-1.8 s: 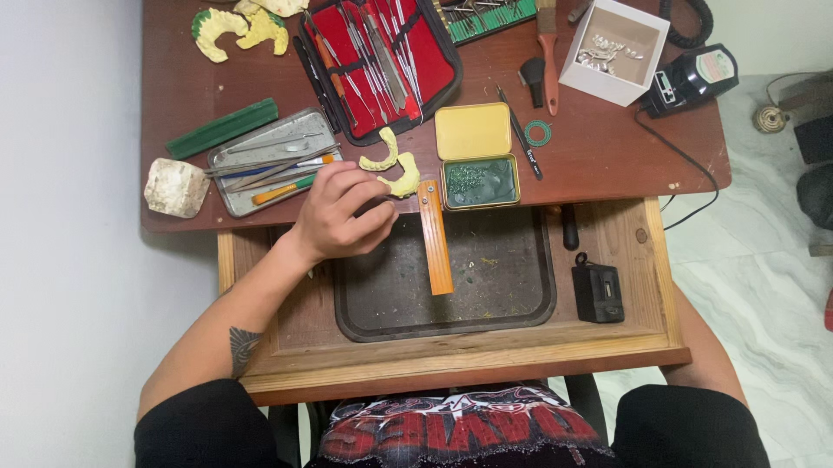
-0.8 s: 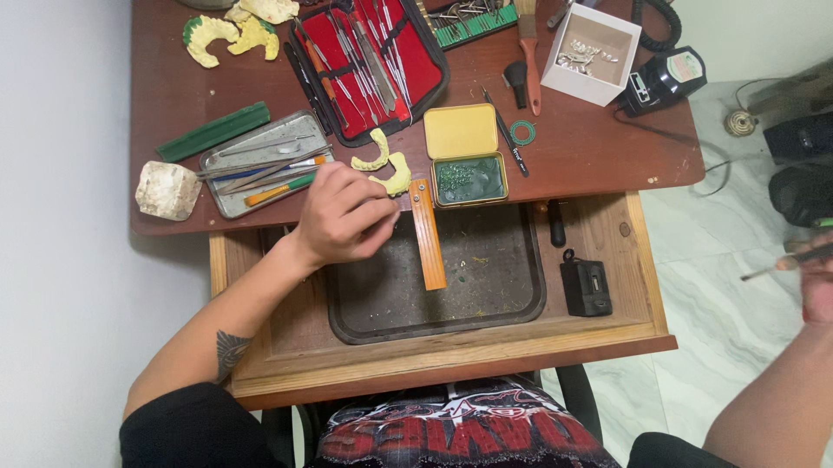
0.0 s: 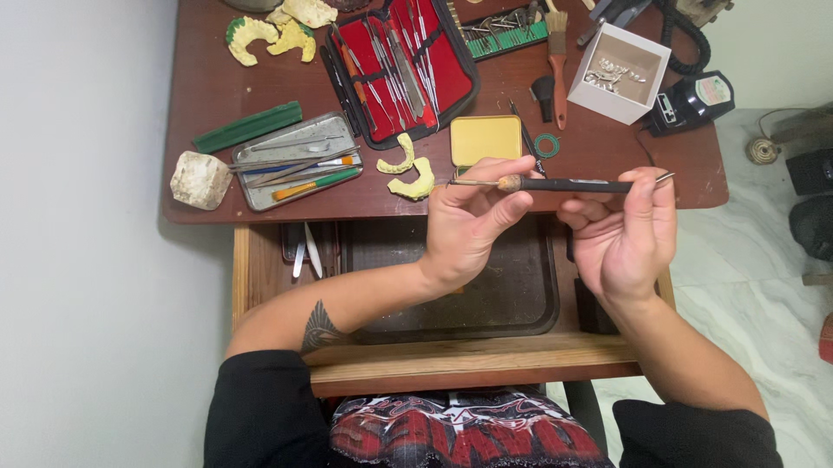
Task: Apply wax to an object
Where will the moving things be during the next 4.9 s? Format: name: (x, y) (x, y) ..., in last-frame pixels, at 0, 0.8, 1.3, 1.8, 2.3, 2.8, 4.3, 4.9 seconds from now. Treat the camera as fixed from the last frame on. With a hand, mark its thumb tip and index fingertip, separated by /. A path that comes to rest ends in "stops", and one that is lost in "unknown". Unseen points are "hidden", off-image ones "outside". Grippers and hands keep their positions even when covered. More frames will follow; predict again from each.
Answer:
black corded electric wax pen: (562, 185) (574, 200) (611, 195) (615, 201) (599, 197) (595, 199) (792, 144) (701, 188)
black power adapter with label: (690, 103) (690, 103) (690, 103) (690, 103) (690, 103) (690, 103) (706, 142) (716, 136)
left hand: (528, 199)/(527, 163) (535, 195)/(550, 152) (473, 192)/(444, 128) (509, 267)/(509, 182) (500, 250)/(502, 158) (501, 256)/(510, 176) (429, 226)/(447, 224) (406, 231)/(418, 229)
right hand: (644, 182)/(625, 180) (549, 200)/(563, 188) (575, 198)/(590, 173) (571, 188)/(587, 175) (554, 190)/(568, 173) (548, 192)/(561, 174) (714, 153)/(774, 132) (677, 163)/(730, 169)

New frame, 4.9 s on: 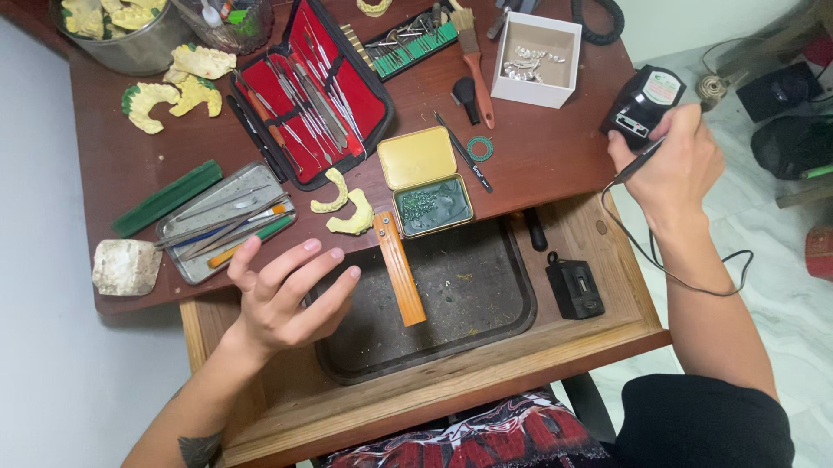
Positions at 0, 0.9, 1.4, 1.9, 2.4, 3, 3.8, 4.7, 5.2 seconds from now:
black corded electric wax pen: (643, 157) (671, 140) (672, 146) (518, 169) (526, 169) (525, 173) (520, 173) (507, 187) (508, 189)
yellow dental cast with green wax: (355, 217) (355, 217) (355, 217) (355, 217) (355, 217) (355, 217) (356, 215) (363, 232) (376, 249)
left hand: (344, 279)/(356, 275) (336, 274)/(343, 268) (345, 280)/(357, 274) (325, 255)/(335, 252) (338, 244)/(346, 242) (323, 231)/(328, 228) (345, 229)/(341, 219) (370, 259)/(358, 201) (381, 275)/(386, 235)
right hand: (615, 137)/(665, 134) (620, 132)/(682, 126) (670, 158)/(655, 127) (476, 175)/(466, 164) (479, 179)/(480, 168) (482, 184)/(483, 170) (468, 183)/(468, 170) (449, 200)/(449, 185) (451, 203)/(449, 188)

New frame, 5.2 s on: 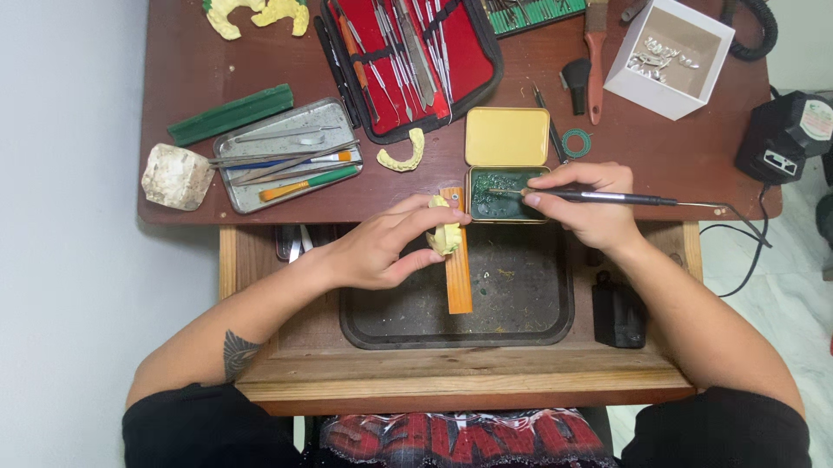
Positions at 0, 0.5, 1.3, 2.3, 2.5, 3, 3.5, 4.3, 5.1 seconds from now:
yellow dental cast with green wax: (445, 227) (482, 238) (492, 237) (494, 233) (494, 234) (503, 240) (505, 238) (415, 174) (412, 199)
left hand: (442, 256)/(461, 215) (475, 262)/(511, 240) (486, 260)/(517, 230) (487, 254)/(516, 225) (487, 254)/(519, 224) (494, 259)/(529, 233) (503, 261)/(532, 232) (432, 213)/(446, 167) (407, 180)/(425, 162)
right hand: (527, 196)/(532, 179) (532, 208)/(545, 191) (533, 207)/(546, 193) (534, 206)/(548, 192) (535, 207)/(549, 193) (531, 209)/(546, 195) (531, 210)/(545, 194) (535, 200)/(540, 185) (541, 203)/(546, 184)

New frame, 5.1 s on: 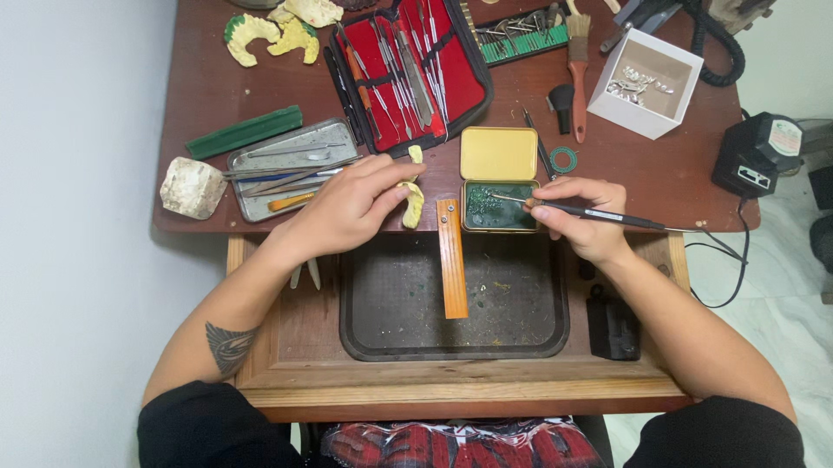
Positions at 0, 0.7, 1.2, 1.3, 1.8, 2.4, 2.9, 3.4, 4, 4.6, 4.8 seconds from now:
black corded electric wax pen: (595, 214) (597, 213) (580, 253) (579, 254) (584, 258) (580, 259) (582, 260) (573, 263) (561, 260) (523, 297) (518, 298)
left hand: (407, 188)/(424, 173) (413, 188)/(410, 182) (497, 230)/(487, 220) (497, 235)/(485, 224) (494, 246)/(489, 219) (493, 236)/(481, 225) (493, 241)/(486, 228) (504, 244)/(494, 234) (516, 228)/(515, 235) (497, 277)/(499, 276) (494, 278)/(495, 280)
right hand: (532, 213)/(536, 196) (533, 214)/(542, 197) (511, 247)/(518, 237) (511, 250)/(516, 239) (516, 249)/(520, 241) (512, 252)/(517, 244) (514, 254)/(521, 245) (510, 260)/(524, 250) (522, 265)/(538, 245) (768, 110)/(804, 96) (740, 143)/(764, 117)

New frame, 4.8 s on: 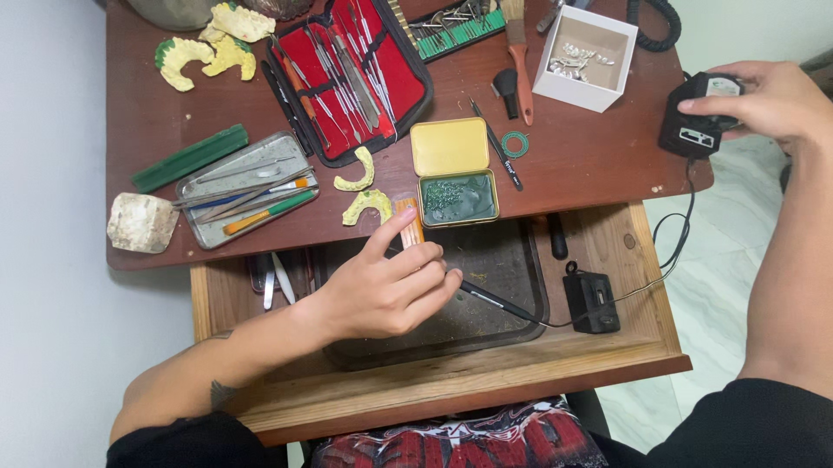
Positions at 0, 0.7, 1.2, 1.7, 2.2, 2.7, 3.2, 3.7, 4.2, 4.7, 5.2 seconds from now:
black corded electric wax pen: (474, 290) (470, 281) (468, 279) (465, 280) (464, 284) (458, 286) (456, 283) (456, 278) (452, 275) stops
black power adapter with label: (700, 114) (700, 133) (698, 131) (694, 129) (686, 126) (687, 126) (686, 126) (695, 121) (703, 122) stops
left hand: (448, 273)/(450, 275) (442, 265)/(444, 266) (440, 263)/(442, 265) (439, 266)/(441, 268) (439, 271)/(441, 272) (433, 271)/(434, 273) (428, 268)/(430, 270) stops
right hand: (680, 105)/(700, 77) (664, 139)/(709, 94) (663, 138)/(704, 94) (663, 132)/(692, 93) (670, 127)/(698, 69) (686, 121)/(722, 66) (692, 122)/(748, 68) (674, 112)/(699, 77) (734, 96)/(770, 55) (726, 142)/(734, 138) (722, 143)/(735, 144)

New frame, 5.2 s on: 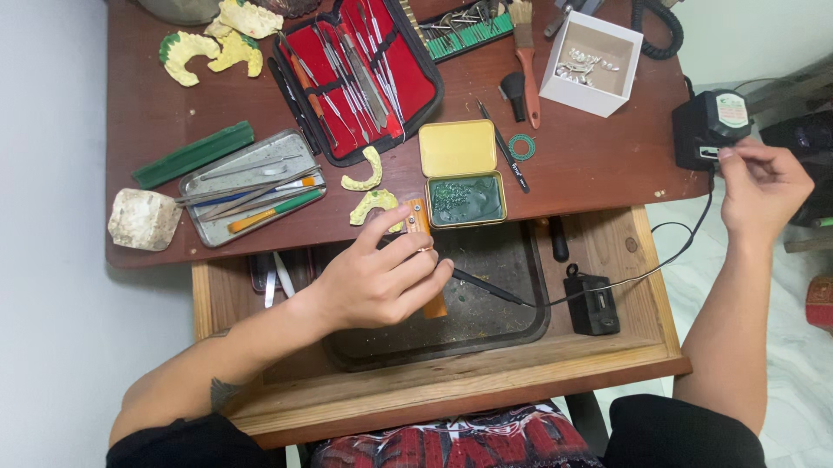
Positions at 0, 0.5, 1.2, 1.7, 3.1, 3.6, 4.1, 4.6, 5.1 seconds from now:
black corded electric wax pen: (465, 277) (456, 275) (454, 270) (455, 275) (499, 264) stops
left hand: (441, 265)/(442, 265) (438, 270)/(443, 265) (427, 268)/(442, 262) (432, 274)/(444, 267) (439, 228)/(444, 228) (435, 229)/(435, 226) (436, 230)/(438, 226) (434, 238)/(437, 232) (445, 240)/(444, 234)
right hand: (724, 149)/(737, 150) (726, 146)/(742, 141) (725, 148)/(739, 143) (726, 147)/(739, 143) (491, 276)/(487, 250) (494, 276)/(490, 250) (494, 278)/(488, 253) stops

